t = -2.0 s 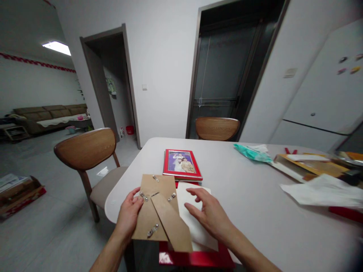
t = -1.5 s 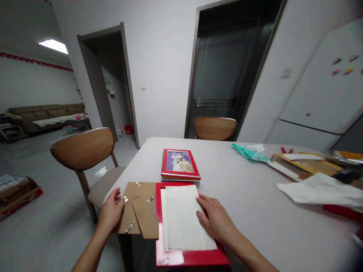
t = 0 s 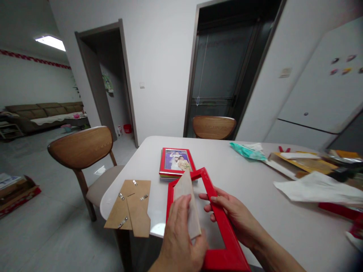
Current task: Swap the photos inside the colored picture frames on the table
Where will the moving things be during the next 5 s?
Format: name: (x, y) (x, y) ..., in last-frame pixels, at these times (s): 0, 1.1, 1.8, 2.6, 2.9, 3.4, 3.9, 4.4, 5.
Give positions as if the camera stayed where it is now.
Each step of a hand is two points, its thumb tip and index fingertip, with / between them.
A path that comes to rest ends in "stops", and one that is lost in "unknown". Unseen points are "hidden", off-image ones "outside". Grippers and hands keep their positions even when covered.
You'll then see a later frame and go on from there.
brown backing board with stand: (130, 205) (130, 205) (130, 205) (130, 205) (130, 205) (130, 205) (131, 202) (138, 201) (184, 216)
white-backed photo of couple in red dress and dark suit: (187, 206) (172, 216) (187, 198) (204, 216) (204, 216) (199, 217) (193, 215) stops
left hand: (198, 232)/(190, 196) (164, 257)/(174, 223) (177, 219)/(176, 205) (193, 257)/(194, 232) (202, 271)/(196, 230) outside/(197, 236) (129, 234)/(132, 206) (127, 228)/(131, 210) (178, 255)/(175, 222)
right hand: (209, 195)/(203, 188) (215, 206)/(212, 198) (196, 201)/(188, 199) (211, 199)/(204, 190) (210, 199)/(204, 190) (206, 204)/(208, 200) (201, 199)/(201, 194) (140, 219)/(143, 204) (201, 230)/(191, 217)

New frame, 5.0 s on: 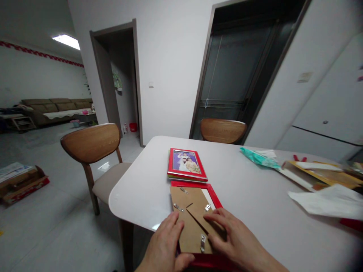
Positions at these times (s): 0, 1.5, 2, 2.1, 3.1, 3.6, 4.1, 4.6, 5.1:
red picture frame: (203, 223) (203, 223) (203, 223) (203, 223) (203, 223) (223, 216) (239, 211) (262, 207) (254, 204)
white-backed photo of couple in red dress and dark suit: (208, 198) hidden hidden hidden hidden hidden (226, 211) (256, 205) (253, 203)
left hand: (187, 257)/(184, 223) (195, 267)/(191, 245) stops
right hand: (212, 234)/(201, 219) (213, 224)/(205, 212) (209, 213)/(204, 213) (202, 211)/(197, 210) (188, 185)/(190, 188) (222, 191)/(215, 189) (241, 201)/(235, 193) (272, 195)/(265, 188) (230, 178)/(229, 173)

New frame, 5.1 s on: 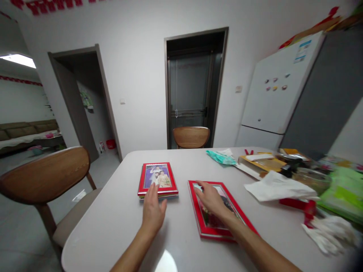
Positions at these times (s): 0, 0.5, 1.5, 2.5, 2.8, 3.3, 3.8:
red picture frame: (157, 178) (163, 184) (150, 253) (140, 254) stops
purple wedding photo with beige paper insert: (157, 177) (164, 182) hidden hidden hidden hidden hidden
left hand: (163, 202)/(159, 187) (153, 209)/(151, 196) (131, 253)/(126, 227) (132, 255)/(135, 232) stops
right hand: (196, 188)/(196, 182) (178, 183)/(177, 184) outside (172, 226)/(169, 229) (165, 227)/(160, 228) (140, 228)/(142, 233) (151, 213)/(150, 211)

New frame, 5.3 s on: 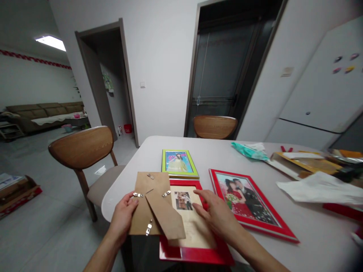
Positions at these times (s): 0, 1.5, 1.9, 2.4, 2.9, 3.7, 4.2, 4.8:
brown backing board with stand: (154, 204) (134, 207) stops
purple wedding photo with beige paper insert: (190, 215) (156, 212) (160, 213) (159, 204) (177, 205) (191, 211) (199, 214) (200, 213)
left hand: (141, 199)/(140, 192) (139, 228)/(136, 210) (147, 237)/(148, 215) (157, 233)/(165, 206) (166, 208)/(163, 196) (184, 244)/(179, 218) (192, 253)/(187, 220) (187, 255)/(185, 221)
right hand: (195, 205)/(192, 195) (206, 203)/(205, 197) (200, 202)/(197, 193) (169, 198)/(163, 189) (196, 194)/(192, 184) (199, 194)/(193, 191) (207, 196)/(200, 194) (206, 195)/(199, 191)

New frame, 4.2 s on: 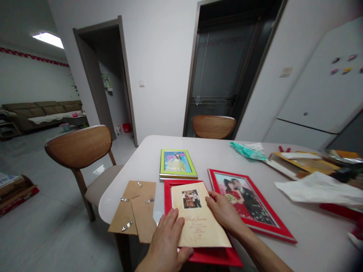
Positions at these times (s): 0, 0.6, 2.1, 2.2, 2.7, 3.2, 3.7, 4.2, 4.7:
brown backing board with stand: (134, 207) (134, 207) (137, 208) (137, 208) (155, 208) (190, 215) (184, 217) stops
purple wedding photo with beige paper insert: (197, 215) (198, 213) (190, 216) (190, 216) (190, 216) hidden hidden hidden hidden
left hand: (190, 254)/(185, 221) (185, 256)/(183, 222) (132, 240)/(136, 209) (124, 234)/(129, 210) (147, 237)/(148, 214) (187, 253)/(185, 227) outside/(180, 243) (186, 271)/(179, 245) (184, 268)/(178, 245)
right hand: (205, 196)/(198, 194) (205, 195)/(198, 191) (181, 204)/(180, 194) (161, 216)/(162, 201) (174, 231)/(164, 205) (212, 241)/(200, 221) (200, 216)/(195, 207) (200, 212)/(196, 210) (193, 253)/(183, 248)

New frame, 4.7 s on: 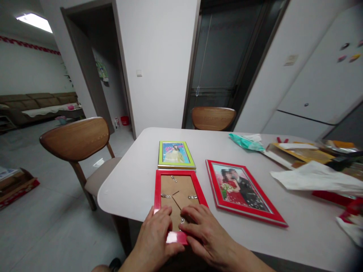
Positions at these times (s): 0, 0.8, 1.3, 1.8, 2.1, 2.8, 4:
red picture frame: (181, 205) (181, 205) (181, 205) (181, 205) (181, 205) (179, 193) (246, 187)
purple wedding photo with beige paper insert: hidden hidden hidden hidden hidden (182, 191) (245, 185)
left hand: (180, 252)/(175, 231) (180, 256)/(173, 233) (180, 256)/(174, 231) (179, 256)/(174, 221) (182, 255)/(176, 223) (179, 216)/(159, 191) (183, 173)/(181, 160)
right hand: (188, 238)/(179, 234) (167, 198)/(163, 199) (164, 197)/(163, 201) (173, 176)/(175, 179) (174, 174)/(175, 178) (186, 188)/(184, 179) (212, 171)/(208, 162)

